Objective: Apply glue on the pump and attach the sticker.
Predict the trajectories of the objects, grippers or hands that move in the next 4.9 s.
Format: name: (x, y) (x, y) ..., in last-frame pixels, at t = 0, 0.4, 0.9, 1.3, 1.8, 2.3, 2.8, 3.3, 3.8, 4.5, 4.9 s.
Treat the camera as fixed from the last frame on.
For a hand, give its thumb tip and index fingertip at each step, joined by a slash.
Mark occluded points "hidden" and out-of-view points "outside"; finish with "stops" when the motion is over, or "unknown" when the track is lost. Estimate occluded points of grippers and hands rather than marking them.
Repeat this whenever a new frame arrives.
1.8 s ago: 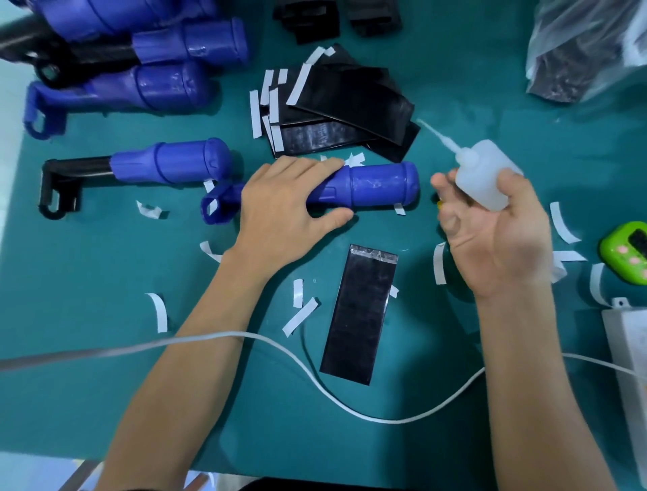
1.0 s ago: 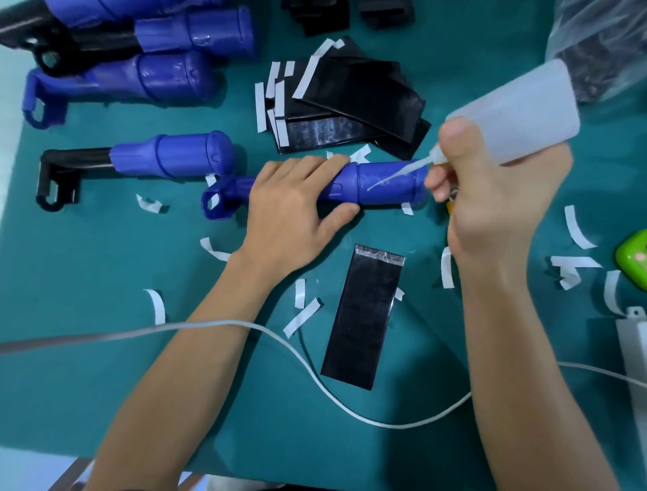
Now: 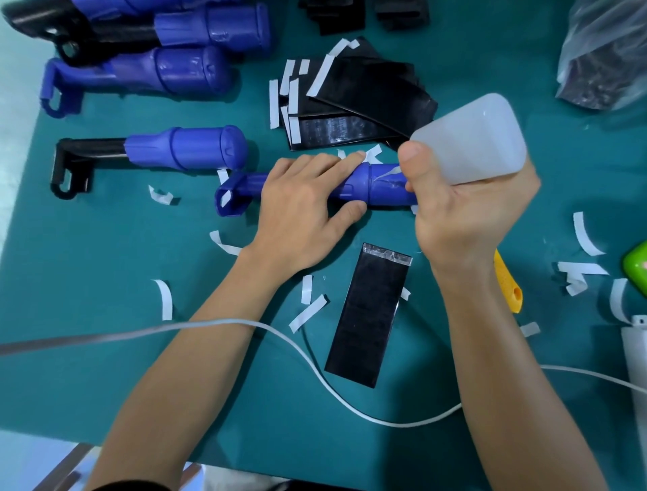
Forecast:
white glue bottle with long nozzle: (468, 142) (466, 144) (464, 145) (464, 145) (468, 143) (460, 148) (469, 144) (478, 138) (489, 133) (508, 125) (567, 112)
right hand: (412, 140)/(430, 153) (410, 142)/(427, 157) (408, 143)/(426, 159) (410, 142)/(425, 160) (412, 142)/(432, 159) (407, 142)/(429, 163) (413, 141)/(437, 160) (423, 138)/(452, 157) (431, 134)/(464, 146) (444, 130)/(485, 141) (510, 129)/(513, 128)

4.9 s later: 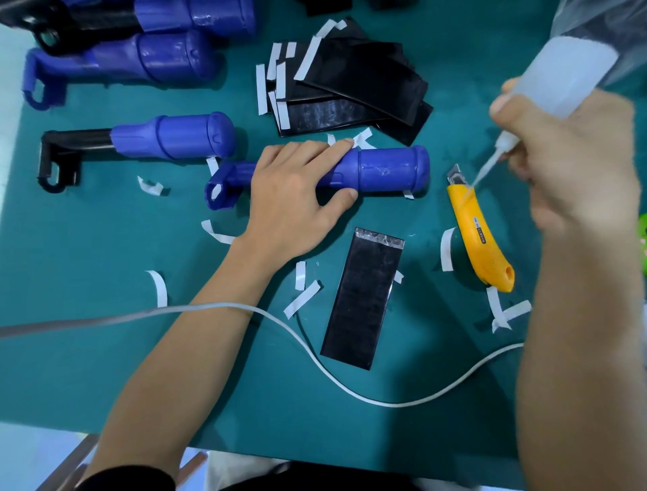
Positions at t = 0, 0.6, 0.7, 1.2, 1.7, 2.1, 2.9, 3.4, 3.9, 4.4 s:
white glue bottle with long nozzle: (556, 86) (512, 114) (506, 118) (474, 138) stops
black ProTaper sticker: (363, 299) (363, 299) (363, 299) (362, 295) (420, 256) (429, 237) (387, 252) (385, 255) (382, 253) (383, 250)
left hand: (350, 188)/(341, 143) (350, 193)/(328, 161) (350, 190)/(329, 160) (350, 190)/(330, 161) (349, 189)/(336, 142) (343, 187)/(331, 194) (355, 207)/(351, 208) (356, 208)/(353, 209) (358, 202)/(357, 206) (359, 200)/(356, 209)

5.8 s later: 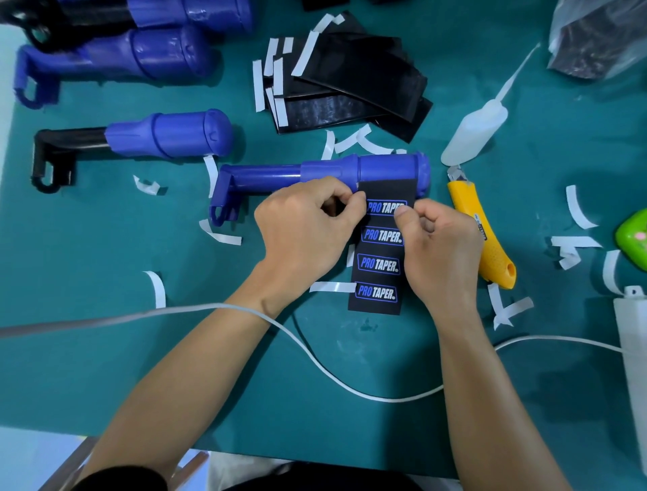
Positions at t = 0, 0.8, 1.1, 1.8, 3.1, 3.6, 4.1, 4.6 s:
all-blue plastic pump: (321, 176) (322, 177) (322, 179) (318, 175) (315, 171) (317, 167) (326, 130) (345, 157)
black ProTaper sticker: (382, 247) (382, 245) (383, 245) (379, 243) (381, 228) (391, 205) (370, 129) (388, 133)
left hand: (358, 189)/(348, 206) (370, 173)/(361, 147) (370, 174)/(363, 148) (322, 175)/(348, 148) (343, 182)/(337, 136) (344, 180)/(330, 120) (323, 154)/(331, 118) (347, 164)/(373, 157)
right hand: (402, 204)/(401, 228) (405, 175)/(413, 142) (404, 176)/(412, 147) (415, 172)/(414, 146) (396, 200)/(407, 226) (410, 188)/(405, 201) (454, 164)/(420, 171) (410, 182)/(413, 154)

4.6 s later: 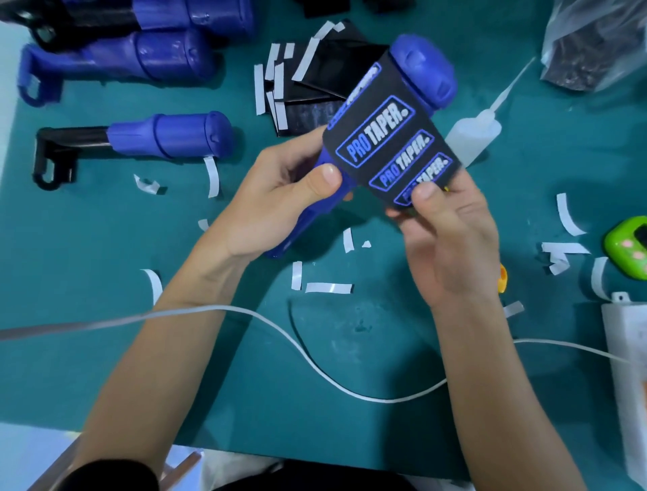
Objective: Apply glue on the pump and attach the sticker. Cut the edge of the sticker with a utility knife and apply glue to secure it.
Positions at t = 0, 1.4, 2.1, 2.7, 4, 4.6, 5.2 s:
all-blue plastic pump: (344, 162) (396, 207) (425, 224) (423, 217) (427, 213) (435, 211) (437, 229)
black ProTaper sticker: (386, 140) (379, 148) (345, 206) (345, 206) (348, 210) (354, 209) (354, 217)
yellow utility knife: (502, 277) (502, 277) (502, 277) (502, 277) (502, 277) (502, 277) (510, 180)
left hand: (346, 168)/(371, 162) (338, 201)/(357, 138) (331, 229)/(331, 179) (347, 227)/(337, 185) (350, 237)/(339, 181) (348, 234)/(343, 186) (345, 237)/(346, 194)
right hand: (407, 188)/(409, 160) (377, 160)/(372, 133) (368, 228)/(385, 203) (368, 220)/(382, 199) (373, 213)/(370, 183) (595, 167)/(592, 136) (513, 194)/(499, 172)

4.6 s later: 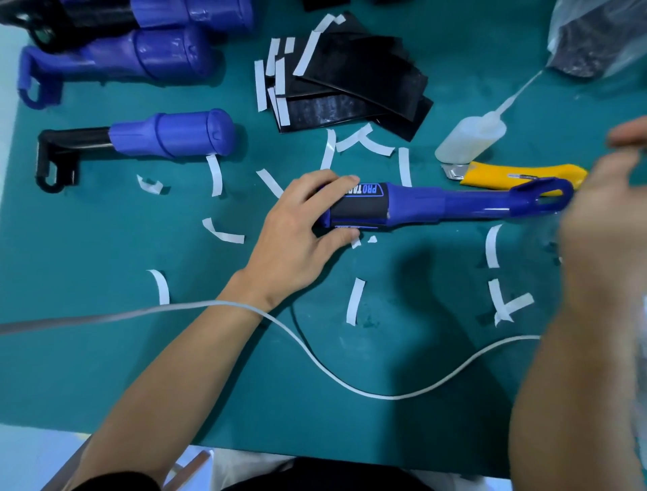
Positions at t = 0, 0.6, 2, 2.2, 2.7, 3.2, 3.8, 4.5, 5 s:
all-blue plastic pump: (441, 203) (444, 222) (444, 177) (445, 177) (447, 176) (434, 168) (443, 204) (442, 208) (447, 185)
black ProTaper sticker: (359, 205) (359, 212) (370, 209) (370, 210) (371, 208) (361, 201) (362, 217) (362, 220) (370, 216)
yellow utility knife: (519, 176) (521, 170) (430, 257) (425, 258) (422, 260) (463, 222) (423, 164) (414, 163) (446, 250)
left hand: (353, 230)/(347, 181) (350, 232)/(350, 189) (364, 226)/(342, 192) (365, 227)/(341, 191) (365, 225)/(341, 188) (353, 218)/(332, 183) (358, 235)/(343, 193) (355, 235)/(343, 197) (364, 231)/(346, 199)
right hand: (606, 155)/(602, 122) (520, 185)/(505, 163) (424, 266)/(426, 221) (419, 267)/(422, 223) (426, 287)/(438, 234) (453, 232)/(465, 185) (422, 175)/(413, 155) (420, 166)/(408, 149) (447, 261)/(439, 243)

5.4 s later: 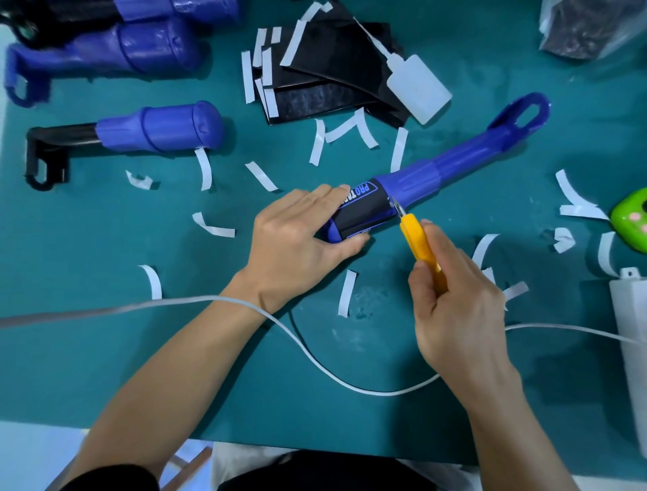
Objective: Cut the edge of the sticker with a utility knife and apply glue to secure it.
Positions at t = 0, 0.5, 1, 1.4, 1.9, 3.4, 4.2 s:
all-blue plastic pump: (438, 172) (439, 172) (425, 137) (418, 133) (418, 132) (417, 146) (419, 149)
black ProTaper sticker: (362, 208) (363, 207) (352, 176) (346, 174) (346, 173) (344, 182) (346, 182)
yellow utility knife: (423, 251) (424, 253) (409, 216) (404, 216) (409, 208) (506, 232) (506, 232)
left hand: (356, 221)/(333, 190) (356, 221)/(333, 189) (346, 191)/(322, 162) (341, 190)/(316, 159) (339, 190)/(317, 159) (337, 197)/(315, 163) (339, 198)/(315, 165)
right hand: (427, 262)/(428, 225) (430, 262)/(431, 225) (413, 227)/(418, 196) (410, 232)/(416, 205) (414, 218)/(414, 180) (407, 188)/(409, 150) (378, 181)/(365, 144)

